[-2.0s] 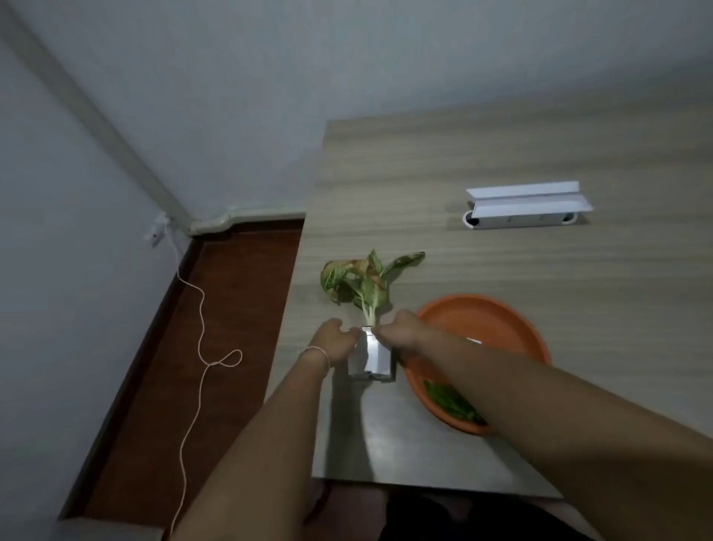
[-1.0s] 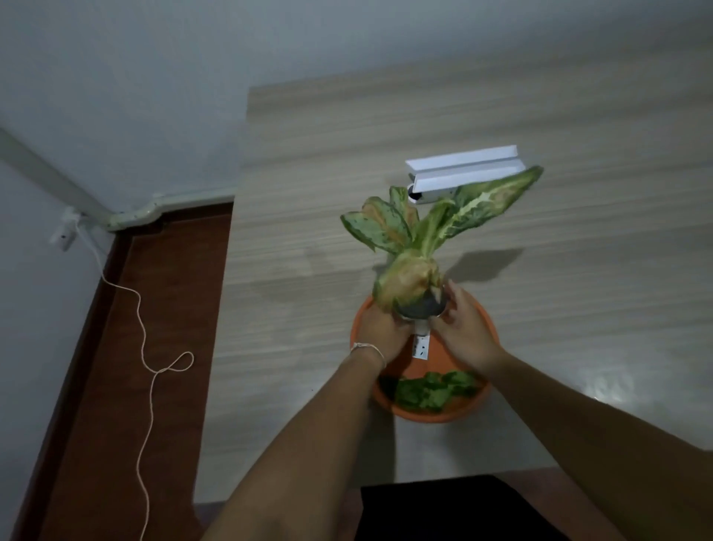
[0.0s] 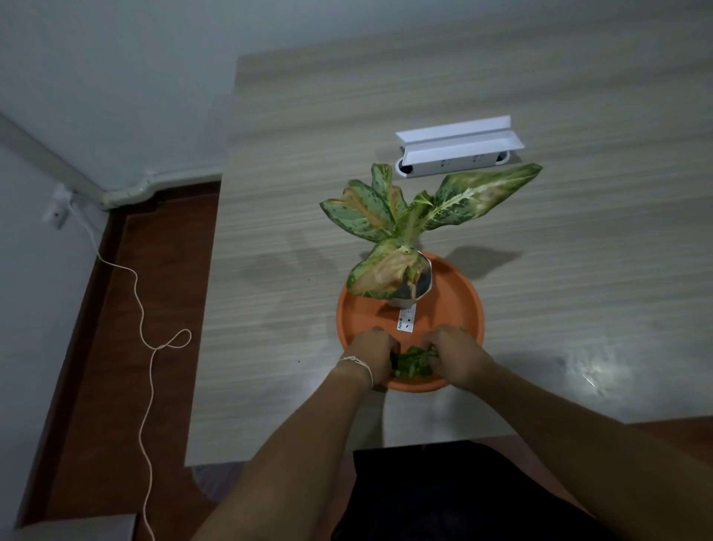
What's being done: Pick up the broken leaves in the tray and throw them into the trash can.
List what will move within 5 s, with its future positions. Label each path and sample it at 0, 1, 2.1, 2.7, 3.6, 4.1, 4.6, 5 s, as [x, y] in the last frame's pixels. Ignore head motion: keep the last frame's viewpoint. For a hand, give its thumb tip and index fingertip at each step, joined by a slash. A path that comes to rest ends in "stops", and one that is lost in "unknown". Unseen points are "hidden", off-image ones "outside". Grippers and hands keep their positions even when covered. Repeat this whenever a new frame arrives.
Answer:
bunch of torn green leaves: [402, 363] [395, 342] [310, 369] [104, 479] [235, 453] [236, 446] stops
larger bunch of torn green leaves: [423, 360] [438, 335] [358, 363] [91, 489] [228, 452] [235, 443] stops
left hand: [386, 358]/[394, 358] [390, 339]/[389, 335] [307, 384]/[304, 372] [72, 513]/[69, 502] [218, 465]/[215, 470] [212, 471]/[216, 467] [210, 474]/[215, 472] [112, 489]/[114, 480]
right hand: [434, 358]/[424, 350] [442, 341]/[446, 329] [364, 367]/[363, 355] [92, 502]/[86, 490] [220, 460]/[227, 459] [227, 455]/[240, 453] [231, 458]/[239, 450] [126, 454]/[124, 457]

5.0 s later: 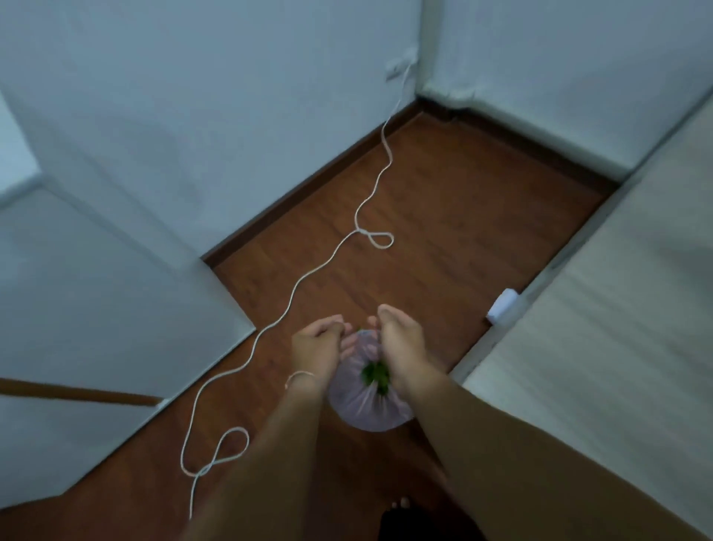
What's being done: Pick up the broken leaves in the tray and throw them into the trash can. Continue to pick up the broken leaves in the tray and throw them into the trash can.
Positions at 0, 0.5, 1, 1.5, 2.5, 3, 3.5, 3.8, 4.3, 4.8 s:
small bunch of green leaf pieces: hidden outside outside outside outside outside outside [499, 387] [343, 355] [365, 386]
small bunch of green leaf pieces: hidden hidden outside outside outside outside outside outside [366, 369] [379, 379]
left hand: [343, 326]/[347, 319] outside outside outside outside outside outside [597, 428]/[615, 417] [342, 354]/[349, 347] [361, 384]/[364, 384]
right hand: [378, 310]/[371, 309] outside outside outside outside outside outside [706, 469]/outside [352, 375]/[350, 364] [377, 382]/[376, 378]

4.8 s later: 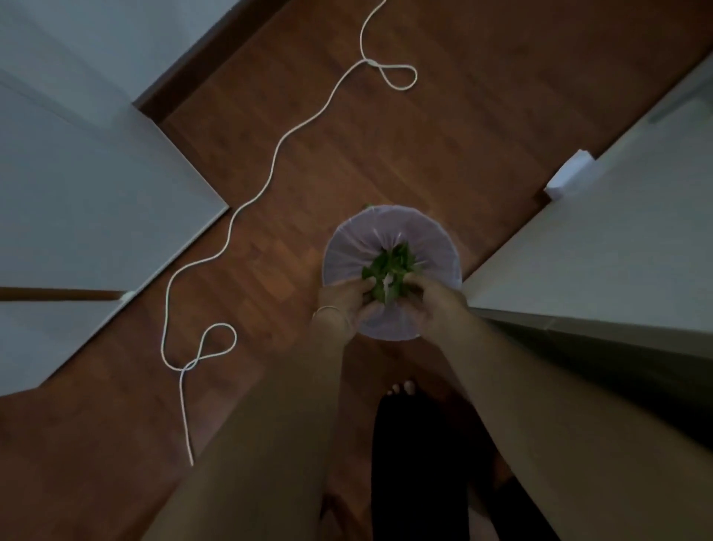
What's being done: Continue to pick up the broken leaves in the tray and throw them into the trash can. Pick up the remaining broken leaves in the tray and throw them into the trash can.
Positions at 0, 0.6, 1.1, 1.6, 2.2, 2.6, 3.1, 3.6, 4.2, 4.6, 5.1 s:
small bunch of green leaf pieces: [375, 281] [386, 270] [386, 270] [386, 270] hidden hidden hidden hidden hidden hidden hidden
left hand: [375, 284]/[380, 284] [386, 267]/[393, 272] [366, 187]/[382, 178] unknown
right hand: [401, 282]/[399, 278] [409, 276]/[404, 272] [499, 158]/[452, 160] unknown

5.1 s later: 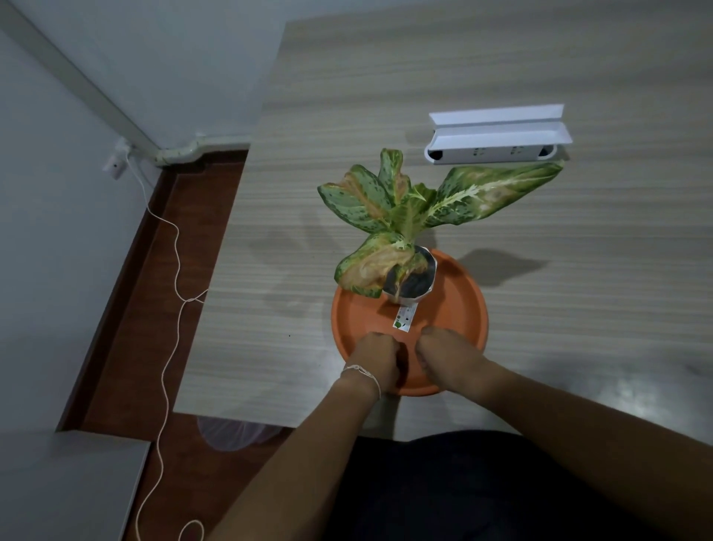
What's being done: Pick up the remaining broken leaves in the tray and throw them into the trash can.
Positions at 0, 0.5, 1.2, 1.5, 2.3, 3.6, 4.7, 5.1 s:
pinch of tiny green leaf scraps: hidden hidden [393, 352] [392, 355] hidden hidden [277, 385] [105, 456]
pinch of tiny green leaf scraps: hidden hidden [426, 354] [414, 350] [430, 359] hidden [345, 378] [120, 455]
left hand: [398, 364]/[403, 367] [403, 371]/[401, 369] [390, 354]/[390, 349] [389, 354]/[392, 350] [414, 370]/[395, 356] [400, 367]/[397, 367] [277, 383]/[275, 375] [105, 448]/[99, 443]
right hand: [425, 357]/[421, 355] [419, 361]/[425, 358] [425, 353]/[423, 351] [417, 349]/[414, 353] [425, 362]/[422, 358] [431, 365]/[424, 359] [336, 378]/[331, 372] [120, 455]/[110, 451]

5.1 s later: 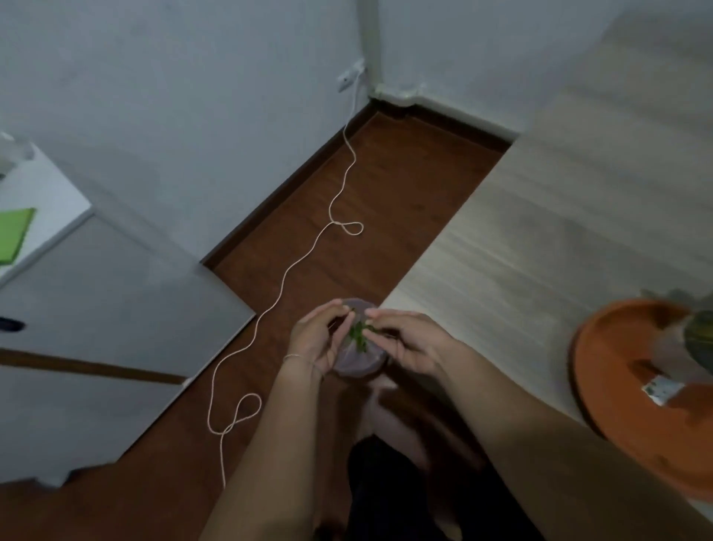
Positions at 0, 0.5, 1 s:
pinch of tiny green leaf scraps: [348, 317] [320, 328] [339, 332]
pinch of tiny green leaf scraps: [368, 326] [338, 324] [344, 332]
left hand: [349, 310]/[345, 304] [318, 330]/[315, 326] [332, 331]/[333, 330]
right hand: [368, 326]/[366, 318] [337, 322]/[334, 320] [354, 328]/[352, 327]

